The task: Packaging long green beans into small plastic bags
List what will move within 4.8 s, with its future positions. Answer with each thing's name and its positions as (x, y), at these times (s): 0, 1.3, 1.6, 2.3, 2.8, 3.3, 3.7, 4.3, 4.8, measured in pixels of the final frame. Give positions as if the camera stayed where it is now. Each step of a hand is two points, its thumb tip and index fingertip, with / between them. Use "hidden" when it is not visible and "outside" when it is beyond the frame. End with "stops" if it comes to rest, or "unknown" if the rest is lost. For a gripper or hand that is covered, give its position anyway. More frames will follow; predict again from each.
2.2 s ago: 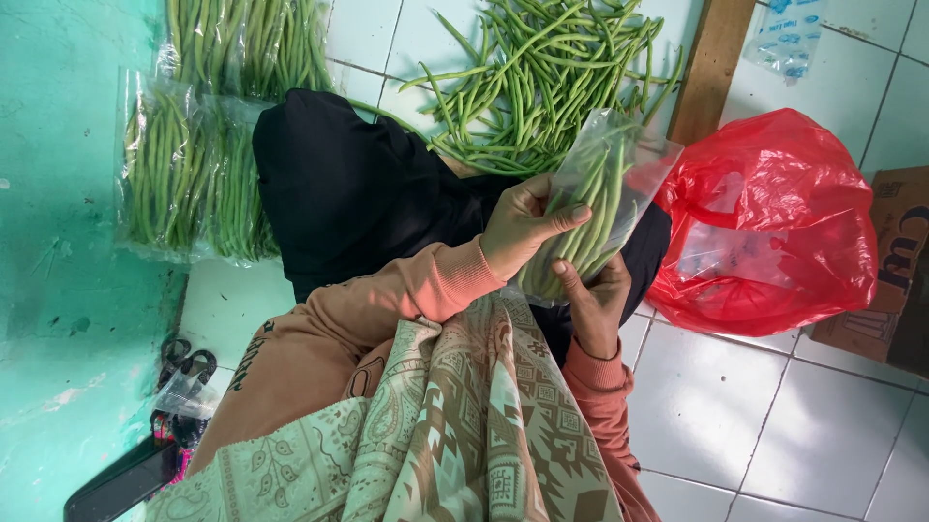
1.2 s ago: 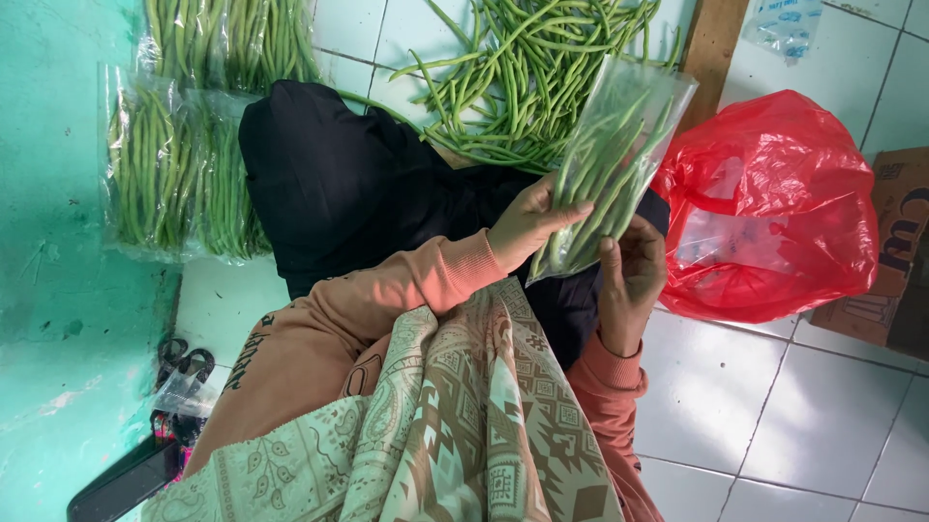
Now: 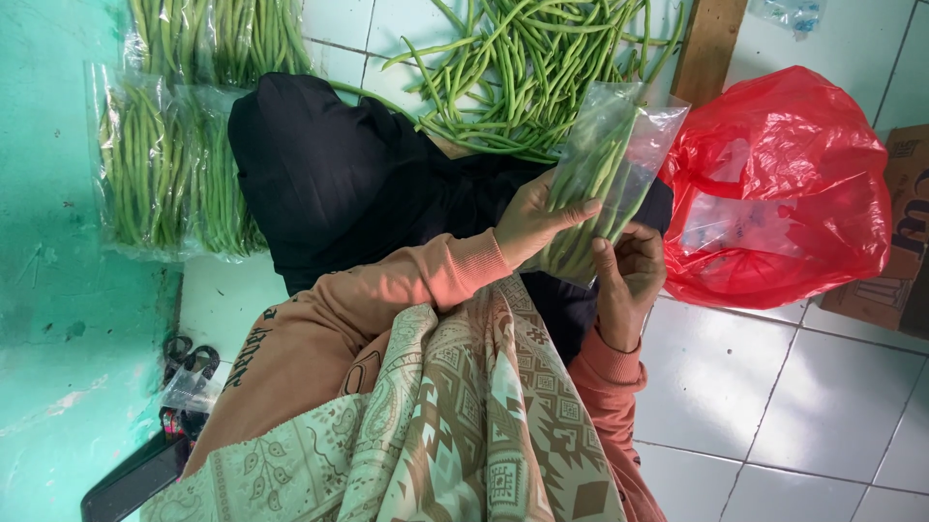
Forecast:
clear bag filled with green beans: (602, 186) (599, 255) (603, 261) (368, 162) (153, 189) (182, 175) stops
left hand: (598, 206)/(596, 186) (608, 252)/(623, 212) (608, 264)/(626, 223) (321, 240)/(309, 203) (232, 240)/(171, 227) (218, 235)/(196, 199) (374, 175)/(359, 143) (674, 260)/(704, 227) (664, 266)/(673, 248)
right hand: (600, 241)/(619, 229) (607, 224)/(635, 171) (641, 217)/(661, 192) (424, 63)/(429, 79) (204, 142)/(171, 122) (207, 186)/(199, 160) (420, 230)/(415, 182) (731, 229)/(759, 215) (731, 234)/(737, 242)

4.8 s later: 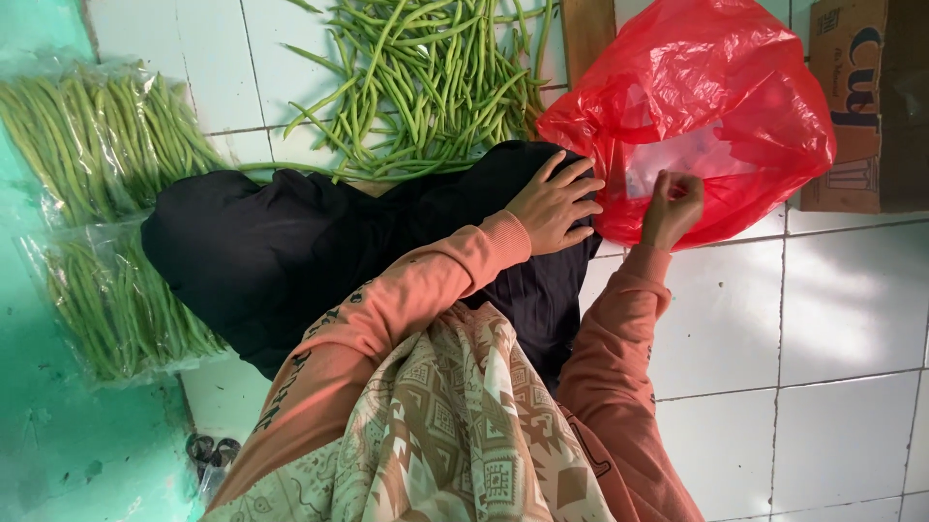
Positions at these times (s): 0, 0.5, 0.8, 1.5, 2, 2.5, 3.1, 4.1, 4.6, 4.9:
small clear plastic bag: hidden (651, 200) (553, 240) (503, 227) (515, 220) (513, 219) (509, 215) (278, 66) (251, 31) (289, 56)
left hand: (592, 229)/(597, 208) (552, 237)/(552, 170) (521, 257)/(497, 184) (463, 253)/(473, 231) (465, 253)/(471, 232) (464, 251)/(476, 231) (456, 241)/(465, 216) (209, 48)/(246, 37) (234, 57)/(246, 44) (270, 79)/(271, 64)
right hand: (662, 170)/(670, 176) (709, 212)/(711, 212) (671, 243)/(666, 247) (547, 187)/(581, 146) (472, 258)/(476, 211) (572, 160)/(572, 130) (582, 173)/(596, 176) (408, 47)/(397, 23) (422, 90)/(418, 88) (451, 72)/(452, 51)

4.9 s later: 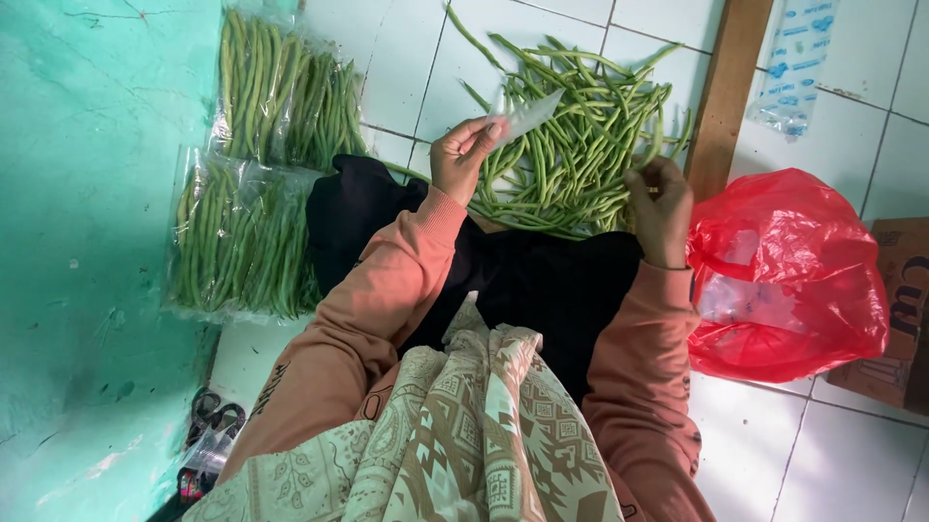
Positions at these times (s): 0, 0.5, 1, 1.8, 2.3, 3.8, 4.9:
small clear plastic bag: (523, 116) (557, 188) (573, 205) (571, 211) (548, 169) (538, 185) (558, 195)
long green bean: (653, 152) (734, 216) (688, 218) (586, 204) hidden hidden hidden
left hand: (498, 127)/(502, 115) (530, 198)/(531, 184) (541, 210)/(546, 199) (554, 200)/(563, 195) (524, 169)/(529, 159) (514, 186)/(516, 174) (532, 185)/(536, 178)
right hand: (631, 174)/(638, 158) (741, 225)/(746, 210) (721, 243)/(730, 219) (618, 212)/(610, 200) (657, 130)/(657, 122) (873, 240)/(844, 233) (633, 171)/(627, 157)

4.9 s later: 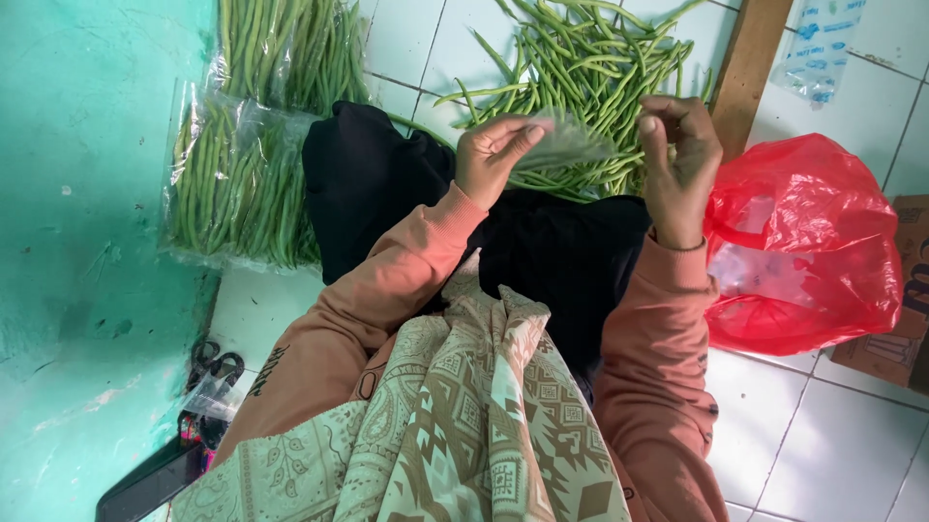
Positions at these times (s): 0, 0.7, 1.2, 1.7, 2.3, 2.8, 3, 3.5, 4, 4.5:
small clear plastic bag: (569, 142) (541, 114) (541, 114) (547, 120) (550, 127) (561, 139) (558, 139) (552, 140) (550, 131) (545, 129)
left hand: (542, 130)/(547, 123) (515, 107)/(519, 101) (513, 111)/(516, 103) (521, 115)/(525, 108) (525, 126)/(529, 119) (532, 140)/(536, 129) (533, 135)/(536, 126) (535, 136)/(538, 126) (529, 131)/(534, 124) (523, 125)/(527, 119)
right hand: (650, 115)/(645, 101) (553, 132)/(565, 129) (654, 147)/(659, 139) (628, 147)/(631, 136) (628, 126)/(632, 116) (723, 156)/(727, 149) (698, 155)/(702, 147) (695, 162)/(698, 150) (619, 119)/(622, 89) (581, 168)/(599, 143)

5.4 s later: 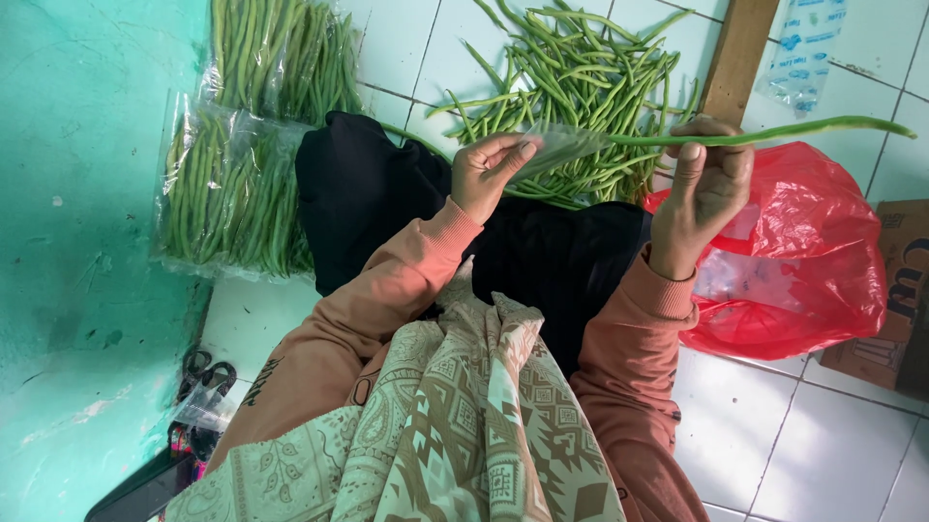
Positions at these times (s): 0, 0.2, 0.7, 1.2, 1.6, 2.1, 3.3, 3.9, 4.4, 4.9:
small clear plastic bag: (563, 148) (559, 148) (557, 148) (548, 137) (539, 136) (536, 136) (555, 148) (558, 151) (553, 148) (566, 162)
long green bean: (758, 135) (733, 134) hidden hidden hidden hidden hidden hidden hidden hidden
long green bean: hidden hidden hidden hidden hidden hidden (687, 155) (689, 149) (624, 160) (586, 162)
left hand: (533, 145)/(536, 136) (536, 146)/(539, 136) (535, 146)/(537, 138) (519, 138)/(524, 129) (512, 137)/(516, 129) (512, 136)/(515, 130) (528, 153)/(533, 140) (529, 156)/(532, 144) (526, 153)/(532, 142) (538, 160)/(540, 152)
right hand: (697, 143)/(698, 132) (676, 141)/(674, 129) (589, 143)/(603, 114) (578, 139)/(582, 130) (550, 168)/(544, 159) (570, 187)/(569, 191) (667, 153)/(677, 153) (685, 152)/(687, 154) (661, 175)/(657, 160) (610, 168)/(613, 174)

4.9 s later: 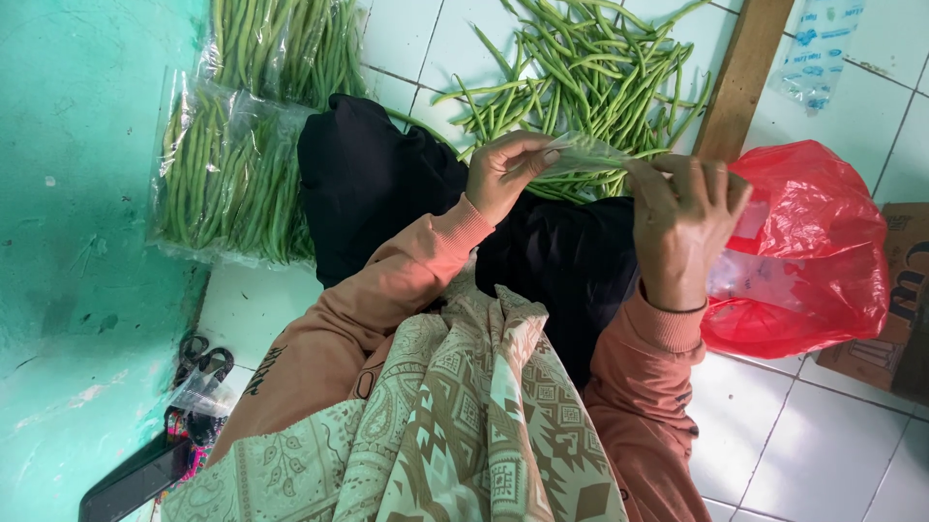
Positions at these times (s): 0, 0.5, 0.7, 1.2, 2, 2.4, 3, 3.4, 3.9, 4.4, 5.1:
small clear plastic bag: (584, 157) (557, 134) (548, 122) (542, 123) (540, 126) (561, 143) (571, 153) (550, 127) (532, 120) (523, 115) (515, 116)
long green bean: hidden hidden hidden hidden (627, 151) (688, 167) (591, 161) hidden hidden hidden hidden
left hand: (554, 153)/(557, 146) (530, 132)/(535, 124) (518, 120)/(524, 110) (514, 119)/(518, 109) (514, 122)/(517, 112) (534, 144)/(538, 132) (550, 151)/(554, 145) (524, 127)/(528, 118) (507, 117)/(510, 109) (499, 116)/(502, 107) (489, 116)/(493, 108)
right hand: (632, 165)/(634, 172) (667, 105)/(661, 102) (554, 160)/(555, 150) (572, 163)/(570, 166) (646, 162)/(651, 157) (726, 184)/(733, 186) (584, 173)/(593, 165) (587, 135)/(588, 138) (529, 187)/(528, 179) (548, 183)/(552, 173) (629, 158)/(628, 161)

